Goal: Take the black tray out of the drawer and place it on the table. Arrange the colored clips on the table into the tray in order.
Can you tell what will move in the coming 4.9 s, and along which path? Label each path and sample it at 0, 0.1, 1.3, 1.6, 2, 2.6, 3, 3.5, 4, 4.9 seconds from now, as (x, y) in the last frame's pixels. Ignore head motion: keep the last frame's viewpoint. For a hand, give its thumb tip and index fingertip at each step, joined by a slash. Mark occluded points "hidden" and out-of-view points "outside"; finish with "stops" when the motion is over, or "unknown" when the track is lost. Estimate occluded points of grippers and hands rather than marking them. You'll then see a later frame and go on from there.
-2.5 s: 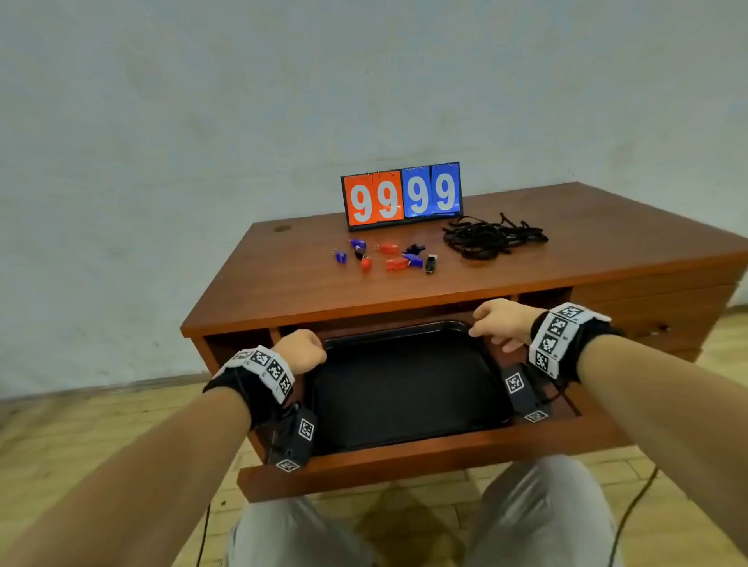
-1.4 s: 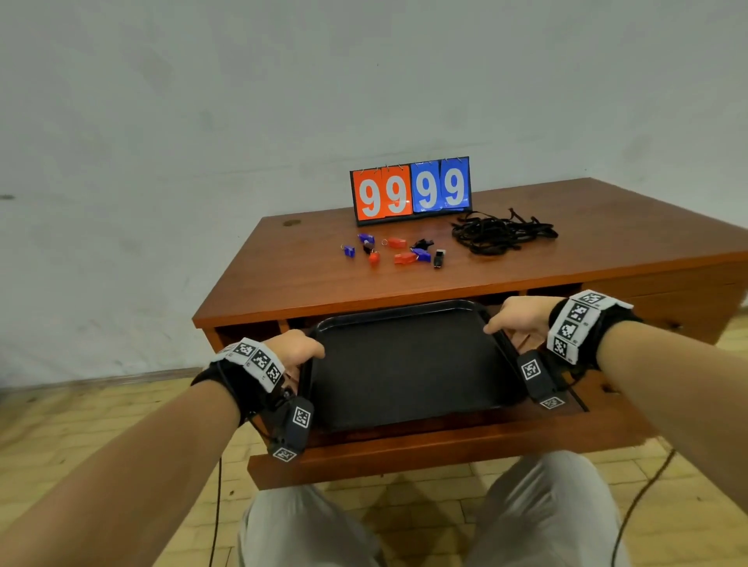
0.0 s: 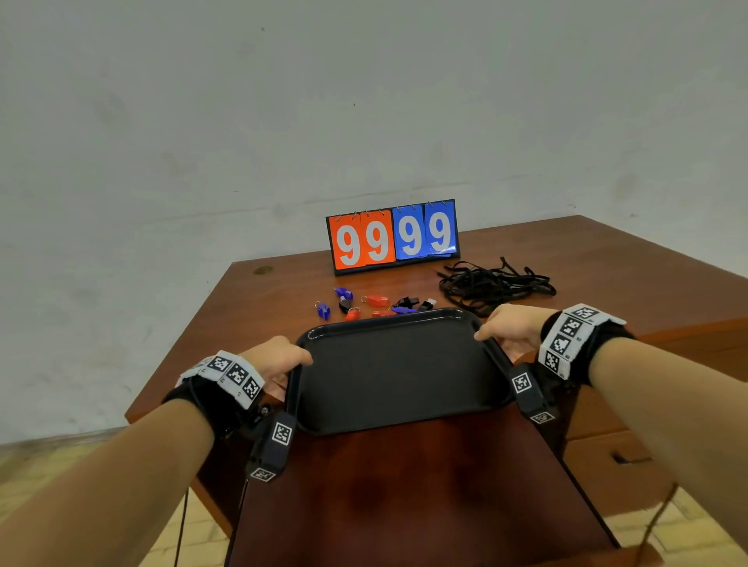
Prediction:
black tray: (400, 371) (399, 364) (386, 327) (385, 327) (384, 328) (378, 333) stops
red whistle-like clip: (352, 314) (352, 314) (352, 314) (352, 314) (352, 314) hidden hidden hidden hidden (322, 292)
red whistle-like clip: (378, 300) (378, 300) (378, 300) (378, 300) (378, 300) (378, 300) (369, 295) (372, 293) (374, 289) (349, 282)
left hand: (309, 366)/(304, 367) (310, 359)/(306, 362) (311, 334)/(316, 333) (316, 333)/(315, 331) (319, 327)/(312, 329) (345, 286)/(352, 284) (354, 285)/(361, 291) (358, 287)/(367, 293) (354, 283)/(364, 284) (305, 287)/(302, 283)
right hand: (480, 342)/(480, 342) (477, 336)/(476, 339) (458, 315)/(460, 299) (455, 315)/(463, 297) (448, 318)/(455, 306) (379, 282)/(373, 273) (367, 287)/(366, 288) (370, 290)/(373, 291) (375, 293)/(376, 294) (339, 290)/(328, 271)

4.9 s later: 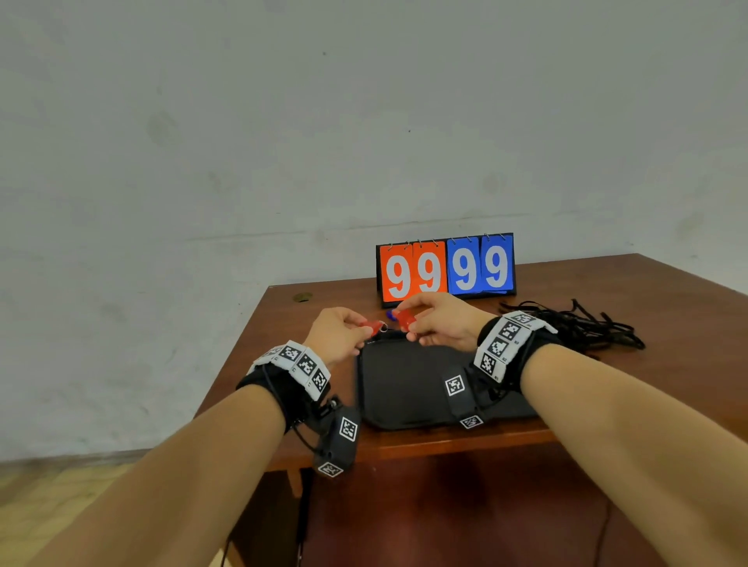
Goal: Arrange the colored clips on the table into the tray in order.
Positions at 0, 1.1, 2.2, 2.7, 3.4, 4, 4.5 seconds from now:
red whistle-like clip: (373, 327) (404, 338) (375, 326) (377, 333) (382, 347) stops
red whistle-like clip: (406, 319) (414, 335) (394, 317) (392, 330) (393, 348) stops
left hand: (370, 328)/(366, 323) (406, 342)/(407, 340) (374, 329)/(377, 320) (379, 337)/(383, 326) (381, 348)/(382, 335) (376, 350)/(379, 339) (387, 324)/(390, 320)
right hand: (411, 334)/(397, 312) (410, 352)/(410, 332) (394, 317)/(393, 311) (395, 327)/(392, 323) (402, 353)/(395, 337) (390, 350)/(385, 339) (422, 315)/(419, 309)

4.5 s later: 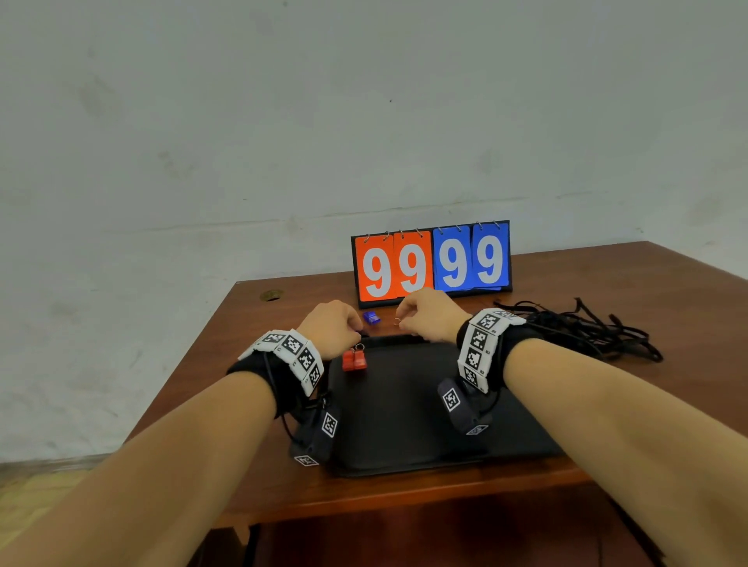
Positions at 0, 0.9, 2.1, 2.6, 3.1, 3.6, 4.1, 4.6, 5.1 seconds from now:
red whistle-like clip: (423, 321) (429, 319) (378, 305) (363, 305) (389, 329) (402, 336) (405, 343) (396, 344) (378, 331)
blue whistle-like clip: (443, 323) (443, 323) (431, 326) (418, 312) (404, 318) (417, 321) (419, 325) (405, 332) (403, 327)
left hand: (358, 333)/(362, 328) (415, 322)/(427, 323) (379, 312)/(378, 287) (368, 328)/(372, 295) (399, 332)/(395, 305) (408, 317)/(412, 310) (398, 322)/(402, 323) (392, 332)/(400, 329) (378, 332)/(382, 322)
right hand: (400, 322)/(396, 314) (475, 304)/(459, 302) (444, 323)/(427, 317) (429, 309)/(419, 297) (409, 331)/(400, 306) (415, 345)/(402, 312) (421, 314)/(416, 326) (410, 325)/(406, 325) (402, 328)/(402, 321)

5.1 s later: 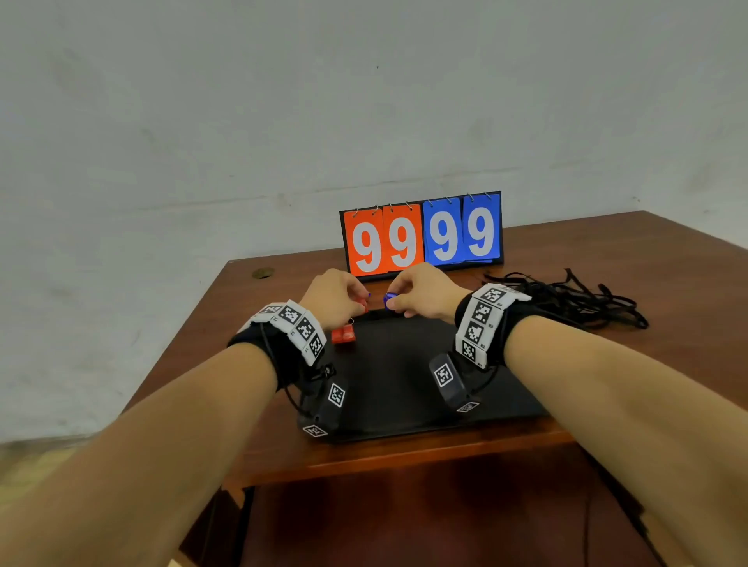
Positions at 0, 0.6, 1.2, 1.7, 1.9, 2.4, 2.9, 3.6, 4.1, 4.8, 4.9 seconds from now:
red whistle-like clip: (363, 304) (367, 311) (367, 329) (364, 332) stops
blue whistle-like clip: (389, 300) (384, 311) (385, 328) (375, 329) stops
blue whistle-like clip: hidden hidden hidden hidden hidden hidden (324, 311) (324, 312) (327, 313) (334, 285) (348, 282)
blue whistle-like clip: (361, 291) (361, 291) (361, 291) (361, 291) (361, 291) (361, 291) (361, 291) (359, 294) (348, 290) (367, 278) (377, 278)
left hand: (364, 305)/(368, 296) (368, 315)/(371, 305) (369, 337)/(374, 322) (345, 338)/(349, 321) (346, 340)/(350, 323) (346, 337)/(350, 326) (311, 306)/(319, 303) (305, 314)/(325, 316) (308, 320)/(340, 316) (329, 281)/(332, 282) (344, 284)/(345, 276)
right hand: (388, 301)/(388, 294) (382, 320)/(382, 309) (385, 337)/(383, 322) (371, 340)/(367, 322) (365, 341)/(361, 324) (363, 340)/(358, 326) (368, 304)/(363, 298) (340, 281)/(354, 299) (341, 292)/(352, 303) (377, 276)/(376, 274) (384, 274)/(384, 271)

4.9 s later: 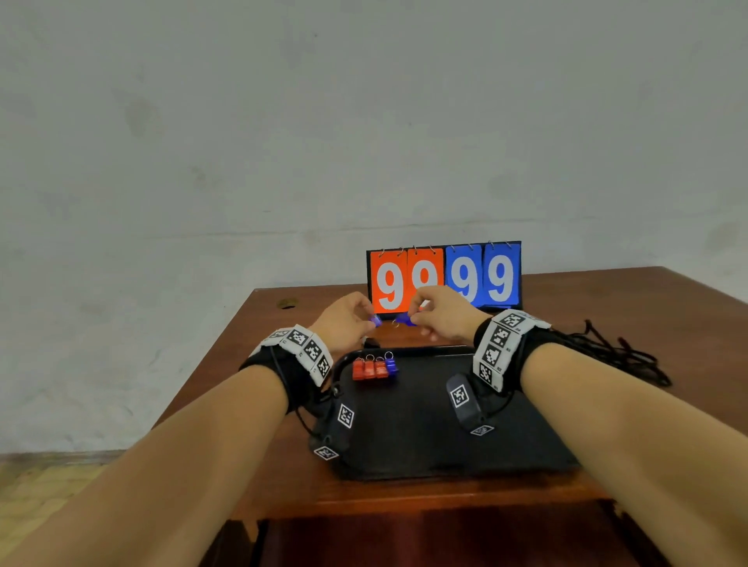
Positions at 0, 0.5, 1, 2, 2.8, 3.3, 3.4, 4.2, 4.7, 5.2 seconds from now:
blue whistle-like clip: (376, 320) (420, 336) (425, 344) (407, 341) (408, 351) (413, 364) (412, 365) (405, 367) (399, 369) (400, 370)
blue whistle-like clip: (404, 319) (447, 336) (449, 355) (425, 340) (423, 353) (424, 365) (423, 365) (418, 367) (411, 368) (410, 369)
left hand: (373, 323)/(374, 315) (427, 339)/(421, 322) (430, 360)/(437, 346) (407, 343)/(408, 335) (410, 354)/(413, 346) (414, 372)/(413, 357) (413, 375)/(414, 360) (391, 375)/(393, 357) (393, 377)/(395, 363) (392, 376)/(395, 364)
right hand: (412, 315)/(412, 313) (453, 328)/(451, 326) (452, 344)/(447, 339) (429, 339)/(426, 332) (426, 357)/(422, 346) (428, 372)/(420, 353) (428, 373)/(420, 354) (423, 377)/(411, 356) (410, 375)/(405, 359) (410, 373)/(403, 360)

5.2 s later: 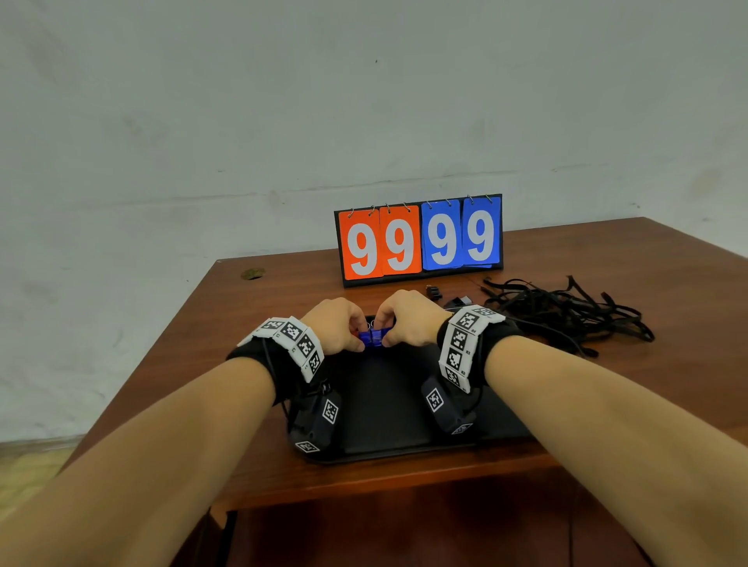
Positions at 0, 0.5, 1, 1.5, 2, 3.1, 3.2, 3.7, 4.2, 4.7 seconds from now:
black whistle-like clip: hidden hidden hidden hidden hidden (345, 312) (345, 312) (340, 315) (342, 313) (342, 294)
black whistle-like clip: (459, 303) (459, 303) (459, 303) (459, 303) (450, 309) (394, 298) (393, 298) (393, 297) (404, 293) (407, 295)
left hand: (363, 346)/(366, 333) (353, 325)/(356, 310) (343, 300)/(360, 296) (395, 289)/(407, 289) (385, 294)/(396, 294) (340, 317)/(356, 305) (338, 315)/(353, 306) (330, 320)/(337, 310) (335, 317)/(334, 312) (334, 293)/(337, 293)
right hand: (382, 342)/(375, 328) (383, 333)/(379, 317) (416, 312)/(409, 301) (476, 295)/(463, 287) (453, 312)/(446, 303) (402, 292)/(388, 292) (401, 293)/(387, 292) (397, 294)/(392, 282) (406, 290)/(405, 280) (409, 292)/(409, 283)

